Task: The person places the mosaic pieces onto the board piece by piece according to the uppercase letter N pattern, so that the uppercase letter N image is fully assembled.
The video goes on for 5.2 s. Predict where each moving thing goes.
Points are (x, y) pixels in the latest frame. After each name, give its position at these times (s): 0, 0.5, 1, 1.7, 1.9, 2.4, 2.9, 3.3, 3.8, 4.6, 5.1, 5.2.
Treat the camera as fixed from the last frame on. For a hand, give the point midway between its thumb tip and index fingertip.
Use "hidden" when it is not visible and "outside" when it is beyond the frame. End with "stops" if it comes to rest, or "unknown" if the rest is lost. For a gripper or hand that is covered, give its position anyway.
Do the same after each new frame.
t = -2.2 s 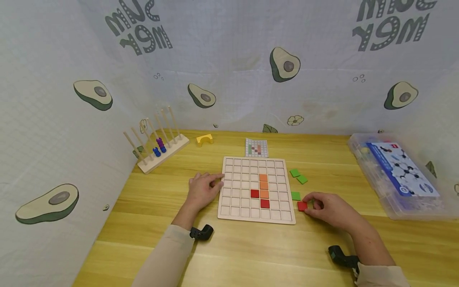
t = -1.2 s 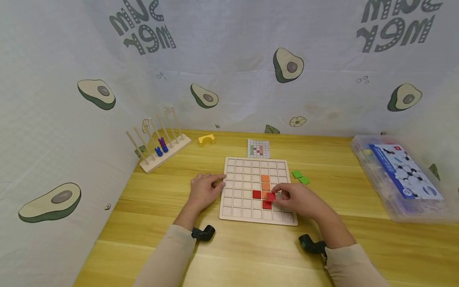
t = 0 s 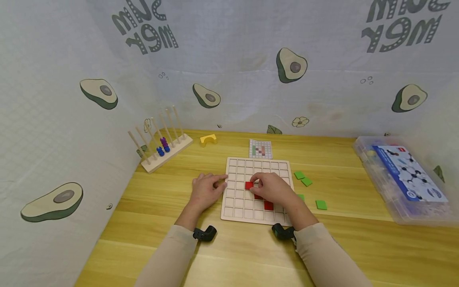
green square mosaic tile: (301, 197) (301, 197) (301, 197) (301, 197) (301, 197) (301, 197) (300, 198) (300, 199) (301, 198) (286, 187) (261, 180) (257, 179)
right hand: (259, 187) (259, 187) (263, 187) (290, 197) (300, 202) (308, 203) (310, 202) (311, 202) (311, 201) (297, 188) (270, 183) (266, 182)

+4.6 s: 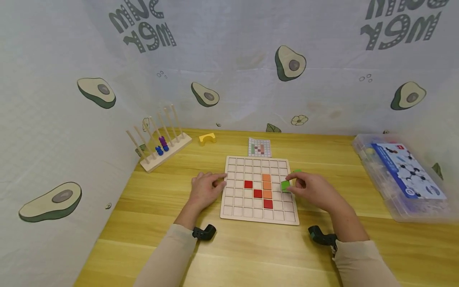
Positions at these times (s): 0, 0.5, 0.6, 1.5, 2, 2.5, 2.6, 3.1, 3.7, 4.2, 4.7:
green square mosaic tile: (285, 186) (260, 179) (256, 178) (239, 175) stops
right hand: (297, 187) (270, 181) (266, 180) (248, 176) (249, 176) (250, 177) (251, 178) (262, 179) (287, 181) (308, 179) (316, 180)

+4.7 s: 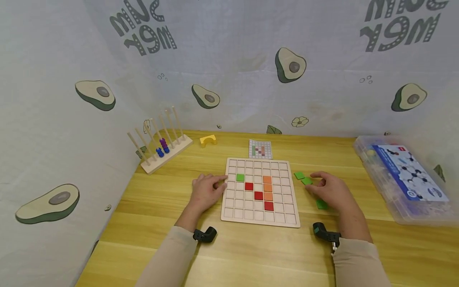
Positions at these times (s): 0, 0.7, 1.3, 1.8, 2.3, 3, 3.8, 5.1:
green square mosaic tile: (306, 181) (307, 181) (308, 181) (300, 179) (287, 181) (261, 191) (242, 187) (240, 185)
right hand: (318, 182) (319, 185) (320, 185) (314, 182) (300, 184) (272, 194) (253, 189) (253, 186)

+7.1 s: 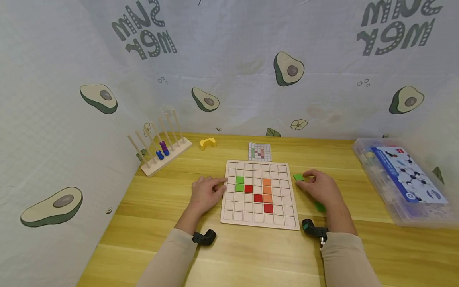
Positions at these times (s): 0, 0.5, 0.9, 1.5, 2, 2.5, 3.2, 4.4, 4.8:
green square mosaic tile: (299, 177) (299, 177) (299, 177) (289, 174) (274, 179) (263, 186) (245, 195) (239, 196) (239, 196)
right hand: (310, 180) (309, 181) (311, 180) (301, 177) (286, 182) (274, 189) (255, 199) (248, 198) (248, 198)

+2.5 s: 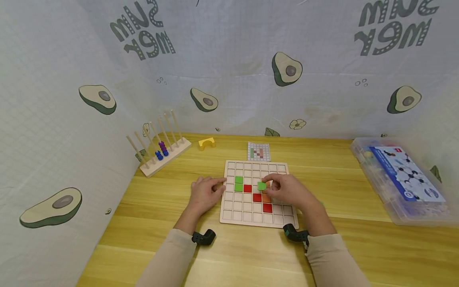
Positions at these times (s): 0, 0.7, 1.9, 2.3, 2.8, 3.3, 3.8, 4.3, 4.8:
green square mosaic tile: (262, 186) (244, 195) (238, 195) stops
right hand: (273, 189) (255, 198) (247, 197) (247, 197) (253, 197) (273, 200) (299, 201) (318, 203) (329, 207)

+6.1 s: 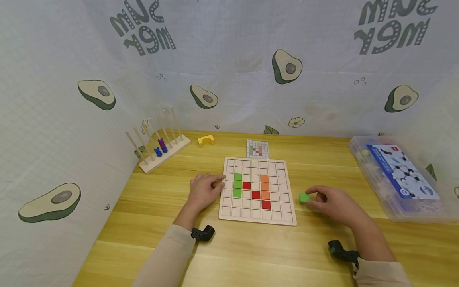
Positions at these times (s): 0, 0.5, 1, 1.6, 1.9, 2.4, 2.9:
green square mosaic tile: (304, 198) (288, 198) (275, 201) (257, 204) (246, 204) (237, 202) hidden
right hand: (315, 201) (300, 201) (286, 205) (269, 210) (258, 209) (247, 205) unknown

